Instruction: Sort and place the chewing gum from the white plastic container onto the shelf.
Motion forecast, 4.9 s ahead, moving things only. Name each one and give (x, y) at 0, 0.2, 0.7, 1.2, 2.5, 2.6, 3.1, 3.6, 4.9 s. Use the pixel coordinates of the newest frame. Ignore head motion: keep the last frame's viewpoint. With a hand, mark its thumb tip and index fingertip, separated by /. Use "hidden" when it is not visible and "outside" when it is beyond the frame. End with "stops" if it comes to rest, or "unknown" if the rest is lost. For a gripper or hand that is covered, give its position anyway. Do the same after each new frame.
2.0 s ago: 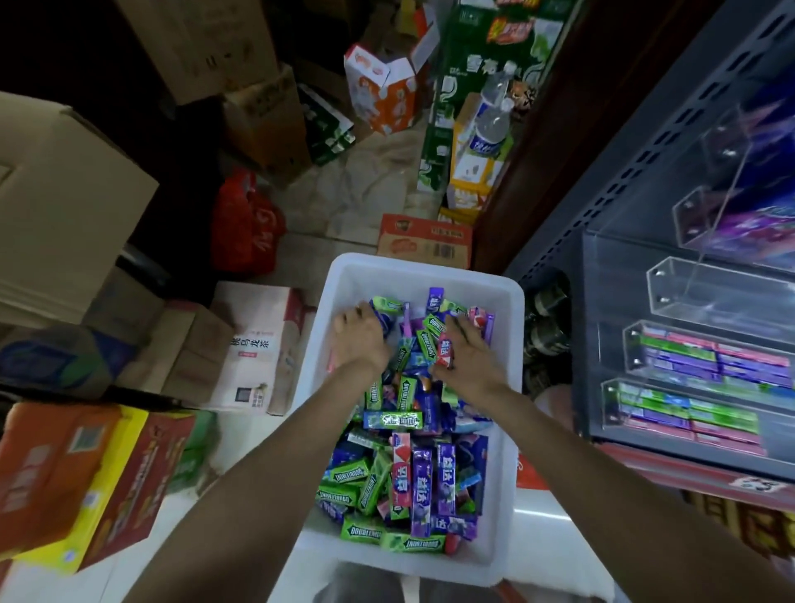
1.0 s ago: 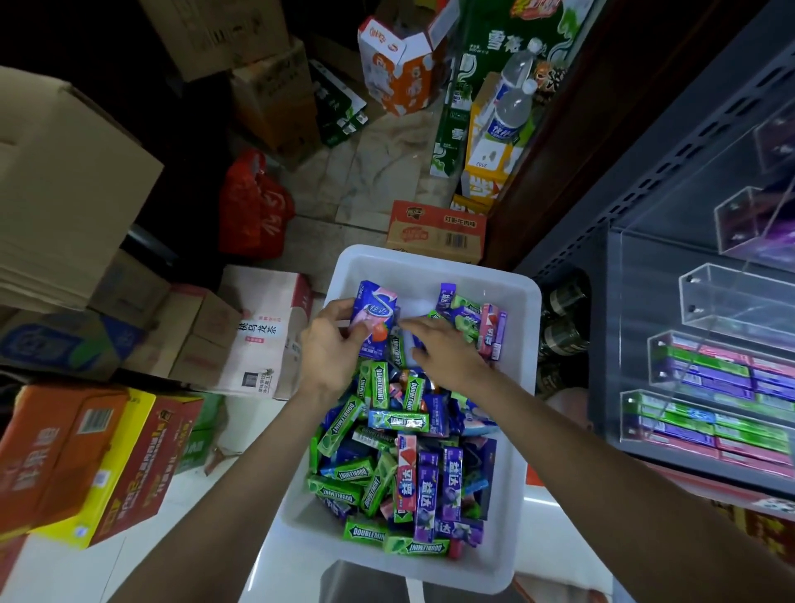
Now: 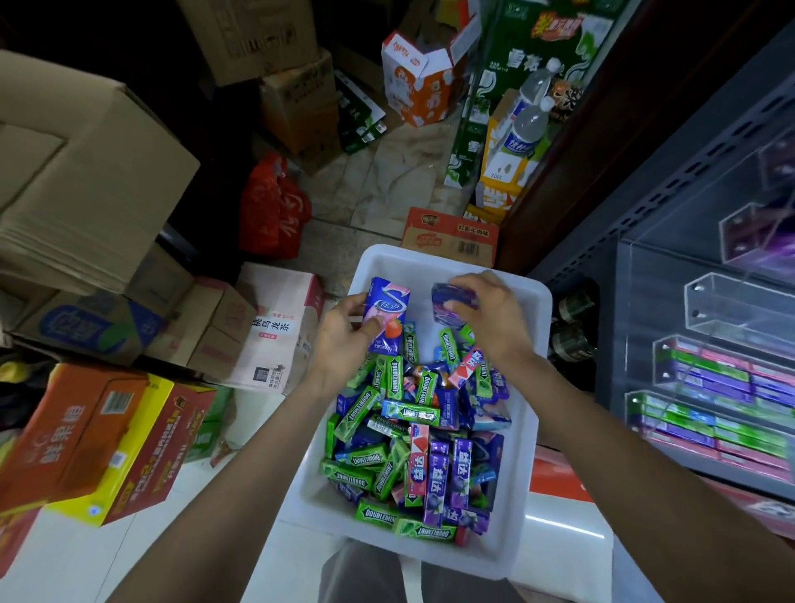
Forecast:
blue and pink strawberry gum box: (386, 316) (398, 307) (640, 269) outside outside outside outside outside outside
blue and purple gum box: (452, 303) (466, 297) (746, 328) outside hidden hidden outside stops
left hand: (382, 315)/(376, 295) (389, 310)/(384, 290) (621, 271)/(623, 236) outside outside outside outside outside (423, 406)/(423, 359)
right hand: (448, 304)/(450, 286) (491, 287)/(493, 266) (709, 345)/(730, 319) outside outside outside outside outside (476, 429)/(466, 372)

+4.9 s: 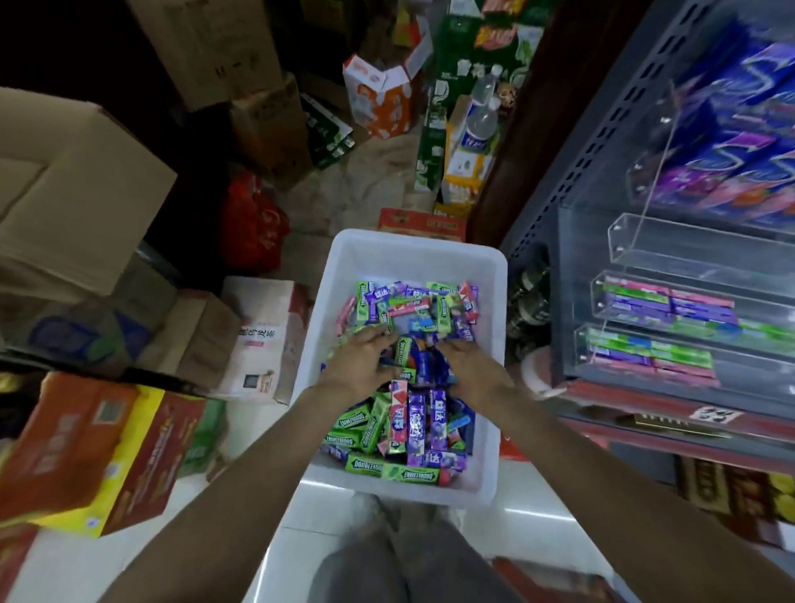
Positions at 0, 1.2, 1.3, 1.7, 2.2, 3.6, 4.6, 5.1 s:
blue and pink strawberry gum box: hidden (438, 312) (452, 303) (585, 193) (769, 132) outside outside outside
blue peach blossom gum box: hidden (489, 297) (503, 281) (708, 219) outside outside stops
left hand: (399, 366)/(397, 326) (440, 285)/(436, 278) (451, 267)/(446, 262) (571, 157)/(581, 173) outside/(793, 87) outside outside (560, 261)/(564, 244)
right hand: (450, 384)/(437, 335) (506, 315)/(494, 269) (502, 279)/(493, 256) (684, 195)/(648, 202) outside outside outside (650, 253)/(624, 244)

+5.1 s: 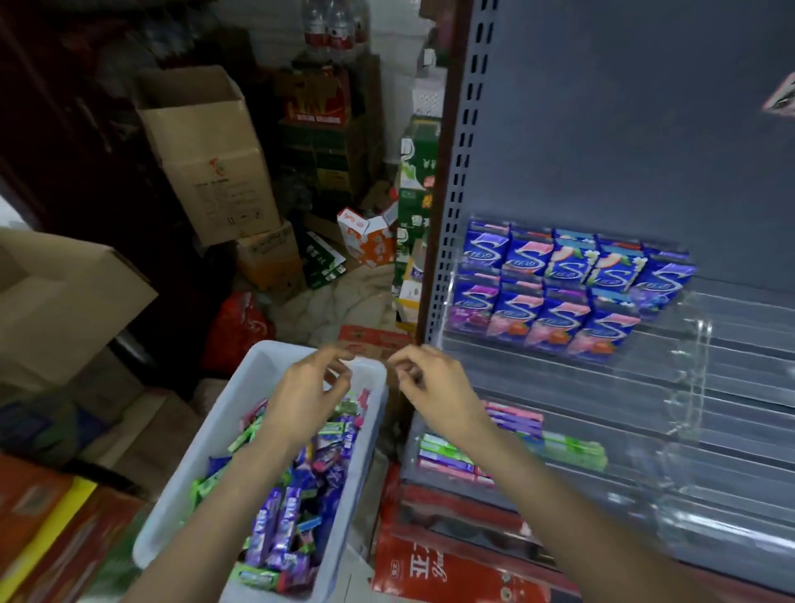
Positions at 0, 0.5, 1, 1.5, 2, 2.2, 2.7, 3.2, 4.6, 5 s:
blue and pink strawberry gum box: hidden hidden hidden (312, 497) (283, 433) (266, 424) (240, 417) (239, 420) (608, 293) (616, 309)
blue and orange gum box: hidden hidden hidden hidden hidden hidden (303, 444) (290, 436) (722, 310) (718, 311)
left hand: (353, 370)/(359, 357) (304, 452)/(313, 433) (323, 504)/(347, 476) (308, 498)/(313, 478) (271, 419)/(262, 421) (244, 418)/(244, 420) (219, 416)/(218, 414) (218, 420)/(214, 420) (612, 267)/(600, 249) (627, 282)/(611, 255)
right hand: (410, 367)/(395, 359) (336, 459)/(365, 409) (330, 487)/(357, 435) (334, 484)/(357, 445) (329, 457)/(337, 415) (302, 456)/(302, 439) (293, 449)/(318, 440) (295, 437)/(301, 448) (718, 326)/(726, 301) (735, 313)/(753, 292)

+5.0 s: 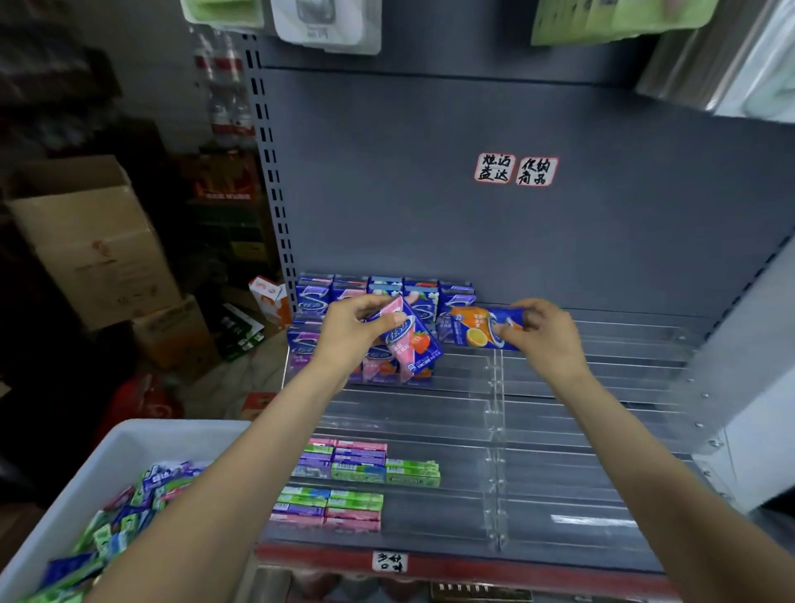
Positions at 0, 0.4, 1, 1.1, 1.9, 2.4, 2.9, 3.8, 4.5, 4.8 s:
blue and pink strawberry gum box: (407, 336) (397, 339) (440, 339) (462, 340) (455, 362) stops
blue and orange gum box: (486, 327) (452, 350) (454, 344) (455, 342) (458, 333) stops
green Doublemint gum pack: hidden hidden hidden hidden hidden hidden hidden hidden (170, 496) (149, 495)
green Doublemint gum pack: hidden hidden hidden hidden hidden hidden hidden hidden (185, 485) (163, 469)
pink Extra gum pack: hidden hidden hidden hidden hidden hidden hidden (187, 489) (180, 472) (154, 464)
left hand: (401, 313)/(394, 293) (389, 315)/(384, 297) (438, 319)/(432, 296) (460, 319)/(454, 299) (411, 343)/(417, 313) (378, 352)/(380, 329) (132, 459)/(133, 461) (168, 505)/(182, 479) (176, 484)/(185, 472) (151, 483)/(154, 475)
right hand: (493, 326)/(506, 309) (456, 342)/(452, 319) (462, 330)/(462, 305) (458, 336)/(459, 306) (460, 362)/(472, 343) (399, 349)/(401, 330) (180, 459)/(180, 453) (194, 496)/(195, 473) (184, 468)/(176, 458) (167, 451)/(173, 449)

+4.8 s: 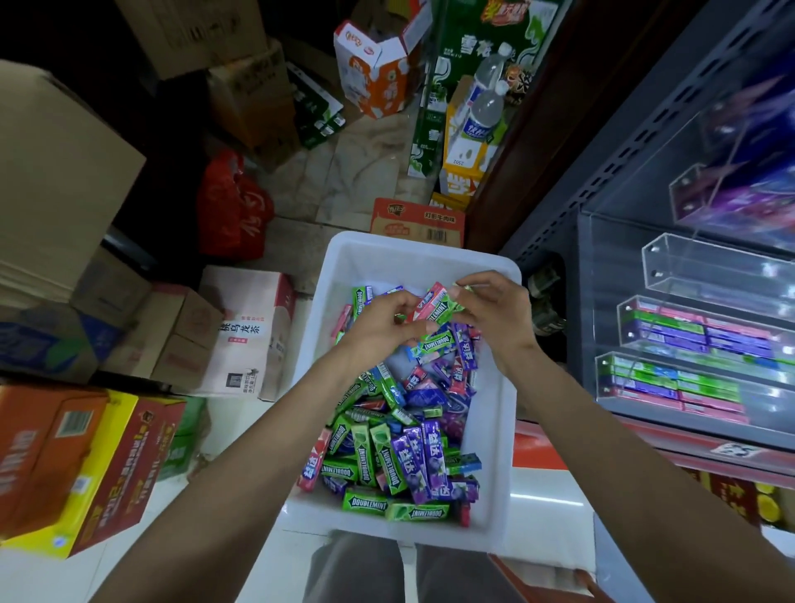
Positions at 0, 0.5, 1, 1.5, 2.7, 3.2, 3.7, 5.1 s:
green Doublemint gum pack: (437, 339) (656, 292) outside outside outside outside outside outside
green Doublemint gum pack: (442, 310) (585, 236) outside outside outside outside outside (789, 324)
pink Extra gum pack: (427, 302) (568, 243) outside outside outside outside outside (785, 316)
left hand: (434, 325)/(429, 314) (567, 276)/(570, 277) outside outside outside outside outside outside/(786, 330)
right hand: (449, 290)/(455, 288) (639, 284)/(664, 271) outside outside outside outside outside outside/(779, 339)

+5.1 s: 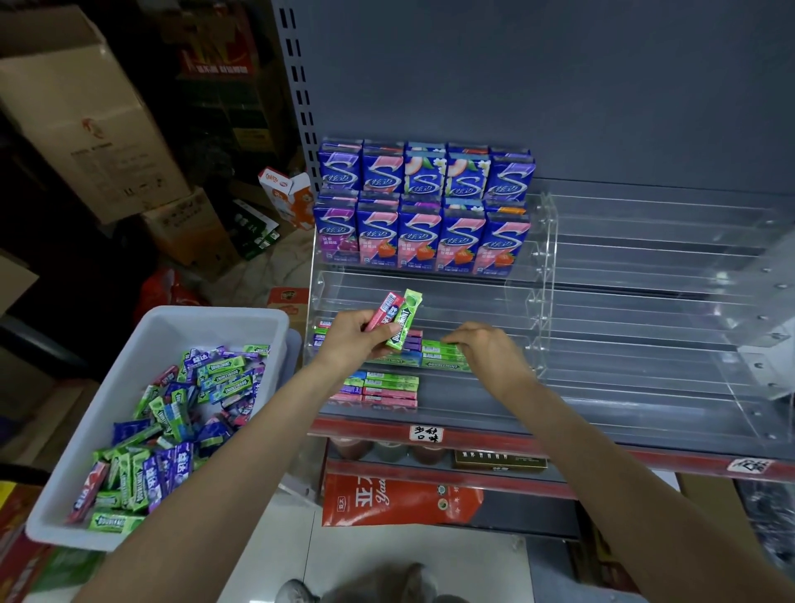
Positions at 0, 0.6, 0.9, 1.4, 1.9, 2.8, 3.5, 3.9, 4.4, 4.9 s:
green Doublemint gum pack: (405, 320) (423, 319) (440, 331) (455, 334) (465, 328) (448, 338) stops
pink Extra gum pack: (385, 312) (404, 311) (423, 319) (418, 308) (426, 320) (420, 321) (434, 370) (438, 384) (444, 395) (445, 411)
left hand: (397, 327)/(399, 324) (414, 325)/(417, 322) (429, 329)/(429, 335) (425, 320)/(431, 324) (421, 326)/(422, 337) (419, 326)/(427, 338) (421, 366)/(426, 358) (424, 385)/(428, 381) (390, 405)/(397, 382) (380, 409)/(398, 377)
right hand: (475, 353)/(441, 336) (466, 342)/(452, 333) (463, 326)/(455, 326) (472, 324)/(475, 328) (481, 324)/(482, 323) (472, 342)/(469, 337) (448, 373)/(441, 356) (450, 384)/(454, 363) (453, 391)/(449, 379) (453, 415)/(449, 399)

